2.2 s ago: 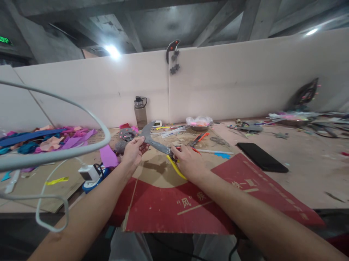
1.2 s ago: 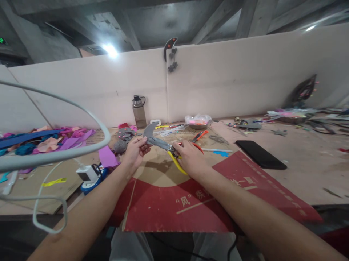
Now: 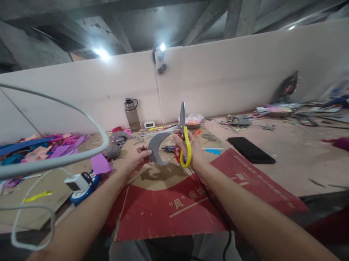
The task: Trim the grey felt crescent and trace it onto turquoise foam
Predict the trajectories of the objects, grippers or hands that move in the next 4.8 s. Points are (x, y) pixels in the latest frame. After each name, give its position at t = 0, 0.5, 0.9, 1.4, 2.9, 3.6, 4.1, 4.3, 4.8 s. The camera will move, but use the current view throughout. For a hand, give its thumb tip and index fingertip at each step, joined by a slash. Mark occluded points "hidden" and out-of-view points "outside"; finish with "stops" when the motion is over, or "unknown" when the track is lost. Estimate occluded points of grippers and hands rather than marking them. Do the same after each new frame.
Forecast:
grey felt crescent: (154, 146) (156, 153) (148, 147) (142, 144) (134, 142) (130, 136) (117, 133) (119, 134) (132, 137)
scissors with yellow and red handles: (183, 134) (180, 137) (173, 139) (165, 149) (175, 141) (172, 149) stops
left hand: (153, 151)/(149, 152) (155, 154)/(154, 152) (150, 147)/(146, 147) (143, 144)/(139, 142) (134, 143)/(131, 138) (128, 140)/(128, 135) (116, 136)/(115, 132) (120, 136)/(121, 133) (133, 140)/(136, 138)
right hand: (173, 134)/(177, 134) (169, 141)/(173, 136) (168, 144)/(169, 136) (169, 152)/(167, 147) (176, 147)/(174, 138) (177, 152)/(175, 146) (172, 154)/(172, 148) (171, 156)/(172, 147) (170, 157)/(172, 145)

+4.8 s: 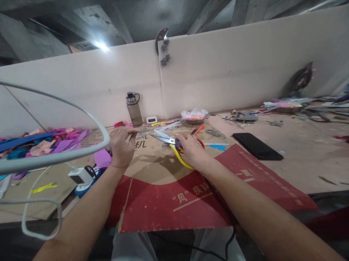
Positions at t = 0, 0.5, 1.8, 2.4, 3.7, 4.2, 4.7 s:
grey felt crescent: (134, 131) (140, 135) (144, 141) (157, 146) (142, 134) (139, 136) (142, 152)
scissors with yellow and red handles: (174, 144) (173, 145) (179, 133) (180, 132) (169, 145) (175, 140) (169, 140)
left hand: (135, 134)/(138, 133) (143, 138)/(145, 136) (146, 142)/(149, 137) (149, 136)/(163, 144) (144, 137)/(143, 137) (141, 138)/(138, 138) (140, 134)/(135, 132)
right hand: (172, 152)/(175, 140) (175, 148)/(172, 144) (173, 143)/(173, 133) (168, 140)/(174, 134) (172, 152)/(169, 147) (176, 146)/(173, 139) (173, 146)/(173, 131)

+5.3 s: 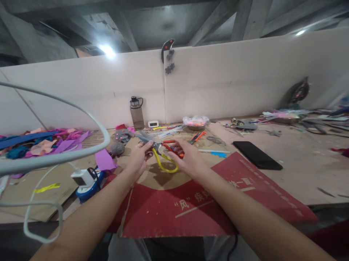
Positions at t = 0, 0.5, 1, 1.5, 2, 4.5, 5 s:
scissors with yellow and red handles: (158, 149) (133, 145) (136, 145) (142, 150) (141, 148) (124, 140) (126, 141)
blue hot glue gun: hidden (178, 151) (182, 149) (183, 143) (179, 138) (179, 143) (179, 143)
left hand: (154, 141)/(153, 142) (125, 134)/(127, 136) (129, 135)/(130, 137) (135, 139)/(137, 142) (134, 138)/(135, 141) (113, 134)/(114, 135) unknown
right hand: (171, 151)/(170, 141) (179, 160)/(179, 160) (191, 152)/(188, 148) (192, 142)/(191, 145) (186, 140)/(184, 136) (133, 219)/(118, 213) (118, 237)/(109, 210)

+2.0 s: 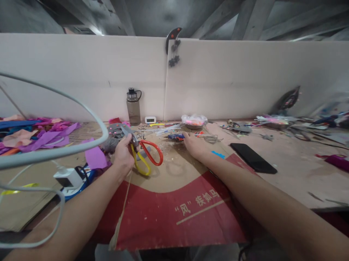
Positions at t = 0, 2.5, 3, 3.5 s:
scissors with yellow and red handles: (138, 146) (120, 136) (121, 137) (122, 138)
blue hot glue gun: (178, 137) (181, 144) stops
left hand: (131, 135)/(133, 138) (107, 129)/(108, 130) unknown
right hand: (185, 140)/(183, 136) (132, 235)/(112, 224) (111, 254)/(99, 218) (186, 229)/(176, 187)

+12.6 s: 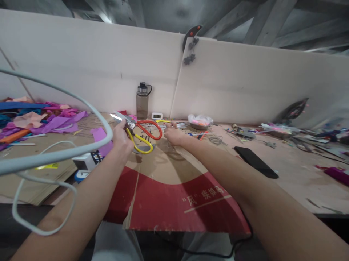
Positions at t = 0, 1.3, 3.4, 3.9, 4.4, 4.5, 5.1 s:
right hand: (171, 138)/(168, 139) (172, 137)/(170, 140) (174, 141)/(174, 147) (186, 175)/(170, 185) unknown

